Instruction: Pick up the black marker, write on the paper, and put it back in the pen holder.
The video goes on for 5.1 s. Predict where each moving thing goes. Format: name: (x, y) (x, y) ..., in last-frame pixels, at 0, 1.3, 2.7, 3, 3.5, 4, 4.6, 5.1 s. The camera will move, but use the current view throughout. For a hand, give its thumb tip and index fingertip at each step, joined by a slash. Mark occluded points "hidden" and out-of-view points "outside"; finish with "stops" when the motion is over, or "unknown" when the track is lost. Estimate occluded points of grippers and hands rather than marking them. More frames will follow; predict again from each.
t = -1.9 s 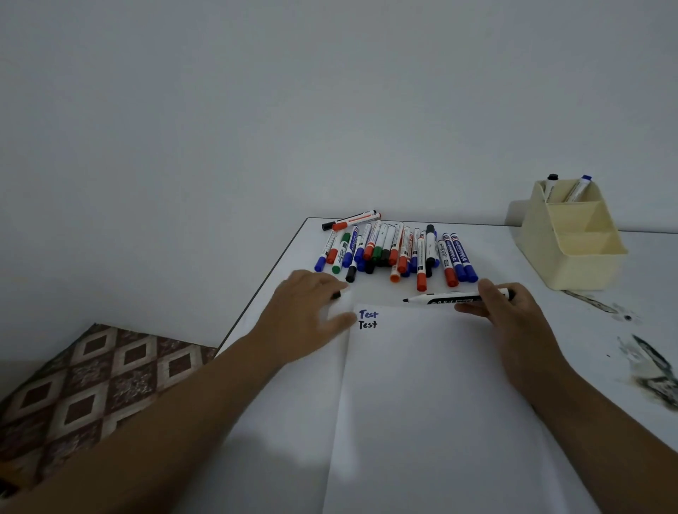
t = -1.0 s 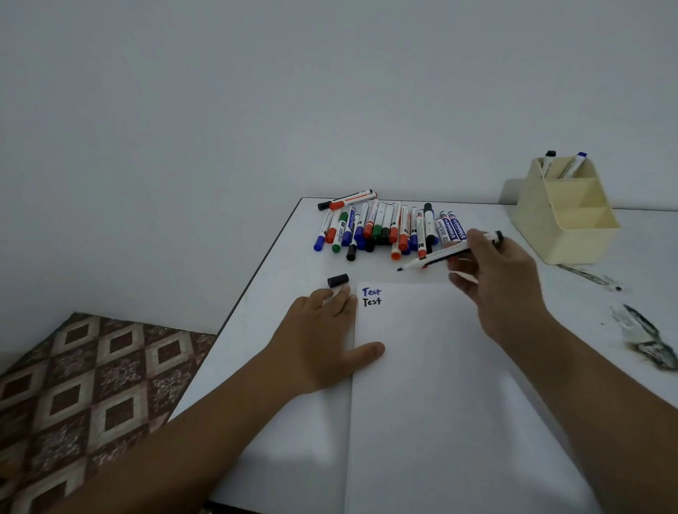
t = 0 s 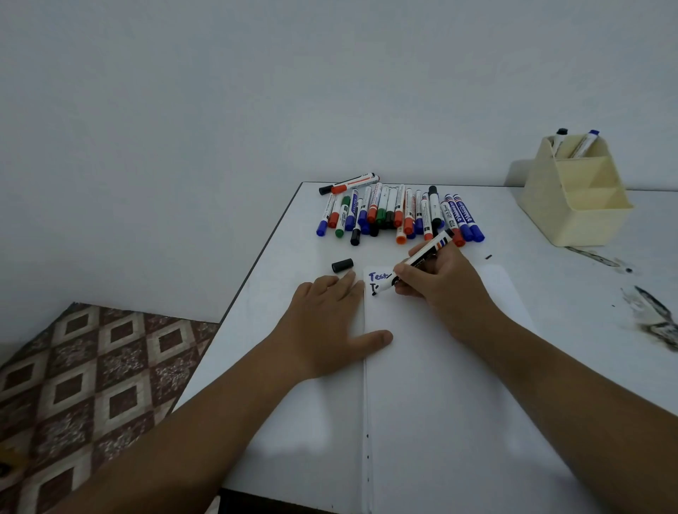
black marker: (413, 263) (418, 262) (434, 254) (429, 255) (415, 255) (406, 257) (402, 258) (411, 256)
black marker cap: (342, 265) (342, 265) (342, 265) (342, 264) (353, 260) (357, 261) (354, 264) (365, 265)
left hand: (386, 330)/(361, 278) (387, 342)/(361, 276) (367, 285)/(353, 291) (342, 263)/(336, 245) (342, 260)/(354, 252) (351, 265)/(361, 257) (346, 261)/(355, 261) (390, 295)/(354, 238)
right hand: (395, 265)/(410, 256) (402, 267)/(413, 258) (417, 258)/(429, 249) (422, 254)/(432, 246) (420, 251)/(423, 247) (413, 255)/(415, 254) (402, 258)/(409, 255) (417, 250)/(417, 250)

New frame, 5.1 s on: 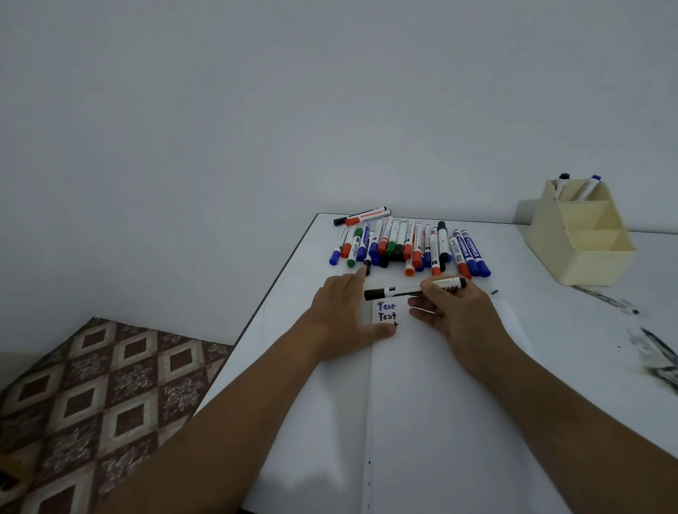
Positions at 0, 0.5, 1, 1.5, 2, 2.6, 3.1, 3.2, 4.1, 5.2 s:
black marker: (417, 288) (493, 230) (630, 141) (574, 187) (562, 189) stops
black marker cap: (374, 295) (456, 254) (596, 175) hidden hidden hidden hidden hidden hidden hidden
black marker: (360, 214) (360, 214) (360, 214) (360, 214) (360, 214) (360, 214) (360, 214) (361, 212) (324, 216) (439, 264)
black marker cap: (339, 221) (339, 221) (339, 221) (339, 221) (339, 221) (339, 221) (339, 221) (340, 220) (298, 232) hidden
left hand: (397, 325)/(364, 268) (393, 327)/(375, 280) (389, 319)/(374, 281) (389, 318)/(377, 279) (390, 320)/(378, 281) (336, 217)/(337, 226) (333, 215)/(333, 211) (336, 218)/(336, 217) (291, 239)/(296, 236) (411, 276)/(406, 264)
right hand: (424, 283)/(423, 283) (500, 221)/(523, 191) (647, 127)/(653, 98) (580, 178)/(574, 167) (492, 243)/(486, 220) (427, 323)/(416, 293) (430, 317)/(412, 291) (433, 316)/(411, 291) (429, 329)/(422, 295) (448, 243)/(440, 251)

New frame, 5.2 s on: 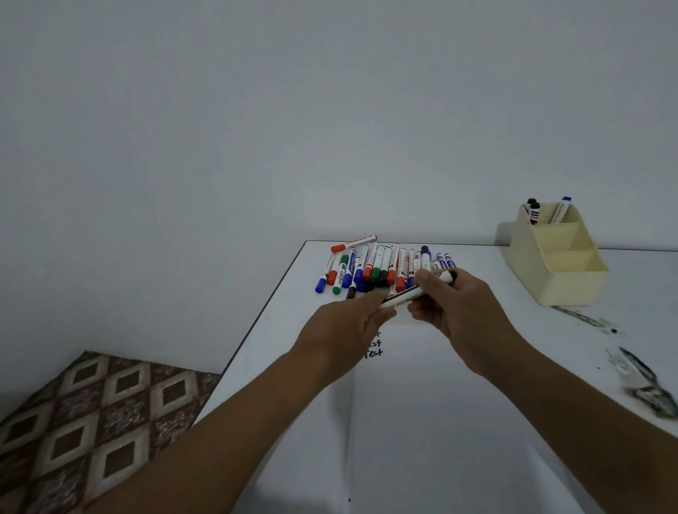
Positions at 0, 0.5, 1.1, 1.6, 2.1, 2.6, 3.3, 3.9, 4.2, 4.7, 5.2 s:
black marker: (415, 291) (433, 306) (432, 316) (422, 309) (395, 330) (394, 331) (399, 331) (405, 332) (407, 330) (409, 329) (408, 324)
left hand: (388, 305)/(385, 292) (320, 308)/(322, 299) (336, 315)/(328, 290) (360, 381)/(361, 327) (361, 383)/(361, 327) (363, 388)/(363, 328) (362, 388)/(362, 328) (362, 387)/(362, 327) (362, 387)/(361, 328) (362, 386)/(361, 327) (322, 314)/(318, 298)
right hand: (421, 273)/(415, 279) (446, 285)/(441, 289) (435, 298)/(437, 303) (419, 301)/(415, 302) (380, 335)/(395, 326) (378, 337)/(392, 328) (385, 338)/(397, 329) (390, 340)/(402, 329) (393, 335)/(405, 325) (395, 336)/(407, 326) (416, 313)/(405, 315)

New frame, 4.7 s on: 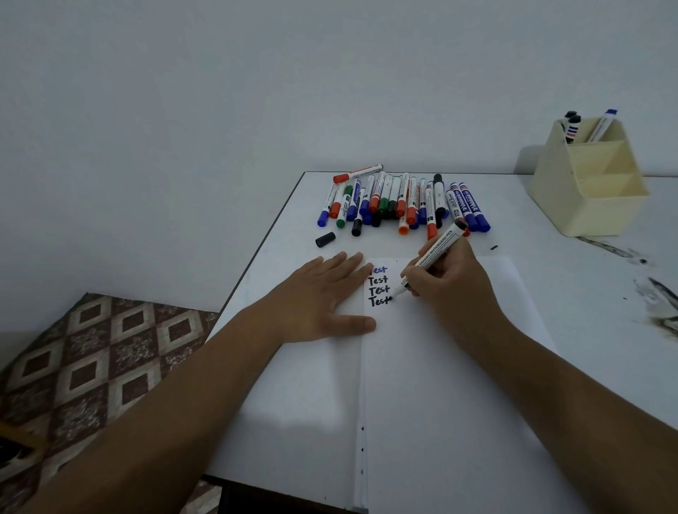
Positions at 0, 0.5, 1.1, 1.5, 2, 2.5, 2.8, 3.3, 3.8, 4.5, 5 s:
black marker: (429, 258) (427, 253) (417, 245) (402, 254) (388, 265) (413, 251) (420, 248) (543, 152) (642, 79) (586, 127) (588, 127)
black marker cap: (325, 240) (326, 238) (345, 247) (353, 254) (345, 263) (366, 251) (374, 253) (506, 188) (605, 119) hidden hidden
left hand: (372, 320)/(370, 261) (327, 247)/(321, 230) (332, 253)/(343, 243) (342, 262)/(352, 249) (334, 263)/(346, 264) (377, 274)/(347, 228) (379, 291)/(356, 241) (375, 284)/(356, 242) (371, 278)/(358, 239) (370, 280)/(359, 240) (372, 240)/(348, 253)
right hand: (408, 268)/(423, 257) (434, 243)/(421, 245) (429, 248)/(429, 236) (416, 256)/(415, 246) (394, 270)/(396, 256) (427, 248)/(432, 237) (435, 242)/(450, 231) (561, 135)/(587, 101) (665, 69)/(677, 37) (589, 132)/(598, 108) (435, 289)/(443, 229)

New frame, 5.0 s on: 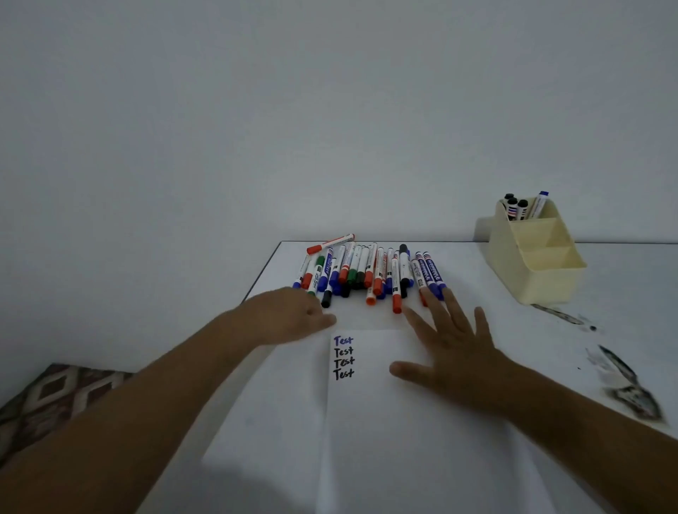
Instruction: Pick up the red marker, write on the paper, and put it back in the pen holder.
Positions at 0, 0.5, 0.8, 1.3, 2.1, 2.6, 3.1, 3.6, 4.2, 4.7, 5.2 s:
red marker: (331, 243) (333, 242) (332, 242) (329, 229) (394, 288) (399, 295) (433, 322) (431, 325) (417, 317) (373, 339) (371, 338)
red marker cap: (314, 249) (316, 248) (319, 247) (309, 241) (348, 313) (328, 312) (314, 311) (316, 307) (319, 316) stops
left hand: (337, 314)/(316, 327) (313, 242)/(308, 245) (318, 246)/(313, 251) (306, 238)/(307, 240) (338, 308)/(348, 302) (367, 313)/(371, 293) (315, 313)/(322, 305) (328, 311)/(324, 299) (333, 373)/(333, 330) (326, 365)/(332, 329) (325, 366)/(333, 329)
right hand: (395, 366)/(404, 302) (396, 366)/(401, 312) (395, 366)/(399, 315) (398, 366)/(404, 311) (398, 281)/(386, 279) (397, 290)/(387, 291) (435, 314)/(428, 321) (432, 317)/(426, 324) (388, 325)/(408, 310) (347, 357)/(357, 345) (343, 360)/(354, 346)

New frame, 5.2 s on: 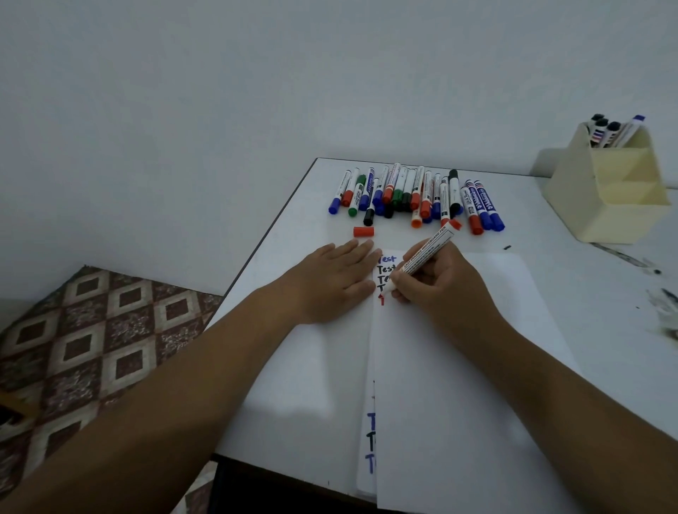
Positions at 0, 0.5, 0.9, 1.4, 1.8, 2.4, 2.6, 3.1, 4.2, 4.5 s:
red marker: (423, 255) (429, 257) (437, 254) (441, 253) (444, 253) (481, 240) (460, 241) (450, 238) (427, 244) (446, 239)
red marker cap: (363, 231) (363, 231) (363, 231) (363, 231) (363, 231) (363, 231) (366, 231) (370, 232) (381, 234) (396, 239)
left hand: (370, 279)/(378, 246) (372, 281)/(379, 247) (372, 281)/(378, 247) (372, 281)/(378, 246) (372, 281)/(378, 247) (375, 279)/(376, 248) (360, 244)/(361, 224) (363, 230)/(371, 222) (378, 230)/(385, 232) (402, 258)/(383, 220)
right hand: (393, 272)/(405, 261) (400, 272)/(412, 261) (406, 270)/(420, 262) (411, 268)/(425, 260) (414, 270)/(428, 258) (490, 227)/(474, 224) (470, 240)/(472, 229) (462, 242)/(456, 228) (435, 246)/(429, 235) (468, 230)/(465, 230)

